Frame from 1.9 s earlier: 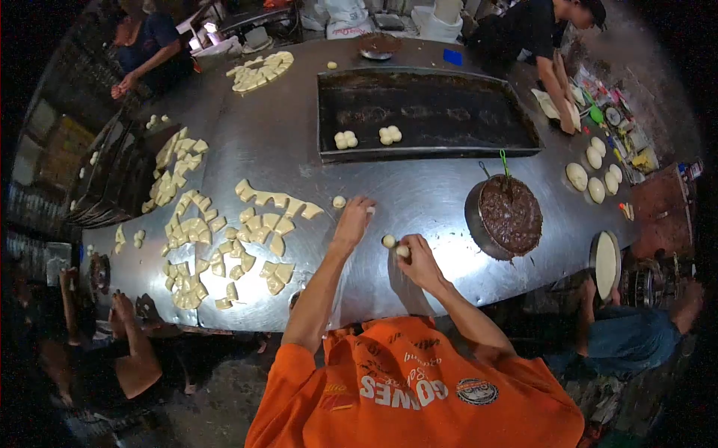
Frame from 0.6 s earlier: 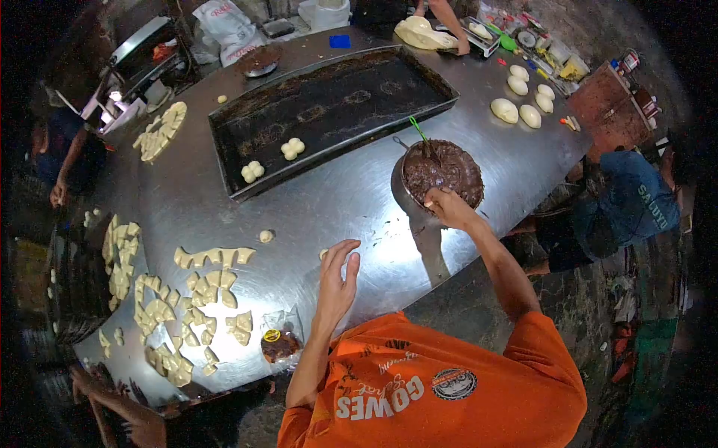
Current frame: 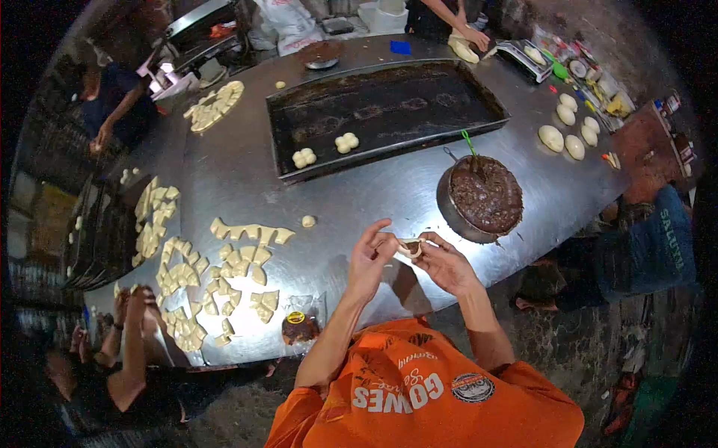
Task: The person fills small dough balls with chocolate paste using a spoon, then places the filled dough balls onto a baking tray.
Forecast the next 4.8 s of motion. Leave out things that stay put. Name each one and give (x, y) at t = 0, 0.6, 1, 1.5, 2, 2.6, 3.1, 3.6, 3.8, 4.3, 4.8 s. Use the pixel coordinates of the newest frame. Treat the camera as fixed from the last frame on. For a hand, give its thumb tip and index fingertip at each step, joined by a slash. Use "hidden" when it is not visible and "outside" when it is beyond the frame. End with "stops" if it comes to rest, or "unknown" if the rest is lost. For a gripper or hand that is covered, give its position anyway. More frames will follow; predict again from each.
small dough ball: (411, 248) (385, 245) (340, 273) (349, 289) hidden hidden (382, 265) stops
small dough ball: (309, 222) (309, 222) (309, 222) (309, 222) (309, 222) (309, 222) (309, 221) (370, 242) (391, 250) (470, 205) (455, 197)
left hand: (398, 243)/(392, 221) (363, 269)/(362, 240) (335, 282)/(334, 268) (275, 321)/(267, 308) (236, 352)/(232, 341) (250, 312)/(249, 300) (306, 225)/(306, 211) (372, 247)/(367, 237) (385, 249)/(380, 243) (411, 256)/(410, 242) (368, 246)/(369, 234)
right hand: (426, 243)/(419, 237) (377, 256)/(372, 246) (345, 278)/(342, 268) (359, 300)/(355, 296) (340, 296)/(335, 292) (348, 289)/(341, 280) (372, 269)/(383, 256) (375, 244)/(371, 231) (402, 249)/(392, 240) (469, 213)/(466, 202) (462, 198)/(457, 190)

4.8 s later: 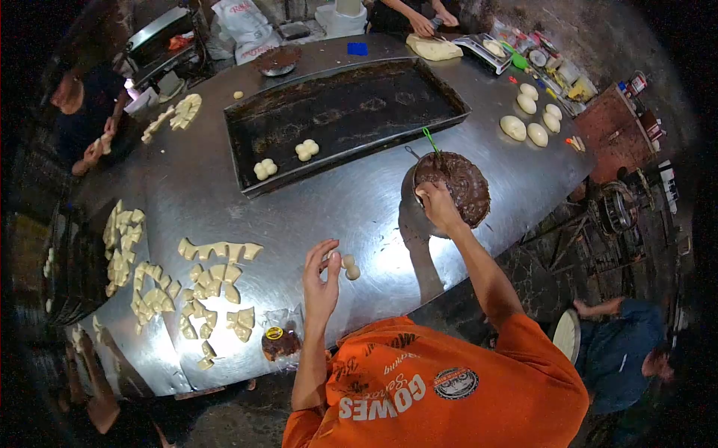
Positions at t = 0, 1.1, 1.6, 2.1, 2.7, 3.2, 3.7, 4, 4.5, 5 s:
small dough ball: (352, 272) (352, 272) (352, 272) (352, 272) (352, 272) (352, 272) (352, 272) (352, 272) (352, 272) (342, 259)
small dough ball: (421, 195) (341, 247) (352, 269) (381, 285) hidden hidden hidden (366, 276) (336, 270) (330, 261)
left hand: (338, 255)/(337, 243) (323, 260)/(320, 229) (349, 271)/(356, 259) (345, 276)/(335, 252) (368, 310)/(367, 289) (372, 323)/(372, 306) (310, 304)/(310, 289) (302, 292)/(301, 279) (339, 275)/(327, 258) (332, 269)/(334, 242)
right hand: (428, 196)/(422, 188) (358, 260)/(347, 245) (361, 275)/(358, 265) (391, 301)/(387, 292) (365, 289)/(368, 283) (379, 292)/(379, 283) (381, 279)/(379, 272) (367, 283)/(369, 269) (353, 280)/(356, 267) (342, 268)/(340, 247)

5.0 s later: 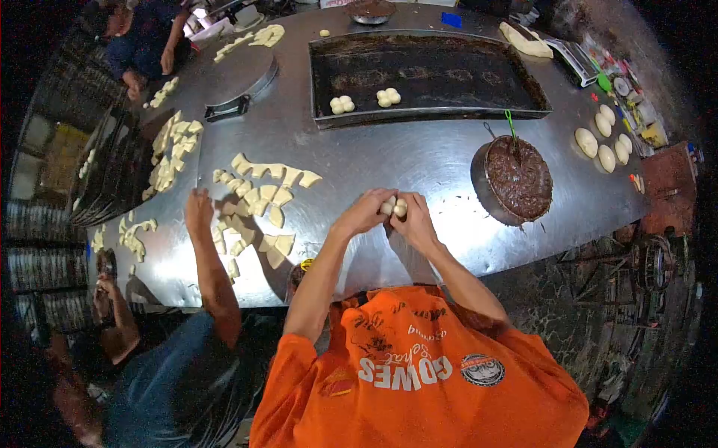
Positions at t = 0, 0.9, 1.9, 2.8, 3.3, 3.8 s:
small dough ball: (389, 200) (386, 209) (433, 87) stops
small dough ball: (401, 203) (399, 208) (439, 87) stops
small dough ball: (399, 211) (401, 217) (438, 94) stops
small dough ball: (387, 208) (387, 218) (432, 94) stops
chocolate bun in clear wrapper with yellow sticker: (302, 274) (302, 274) (311, 275) (347, 191) (379, 202) (409, 216)
left hand: (386, 217)/(397, 191) (389, 229)/(383, 200) (331, 286)/(284, 259) (333, 178)/(345, 180) (376, 193)/(380, 188) (371, 219)/(340, 201)
right hand: (397, 218)/(402, 197) (400, 233)/(398, 200) (430, 99)/(429, 87) (406, 191)/(400, 184) (397, 212)/(398, 188) (419, 217)/(417, 204)

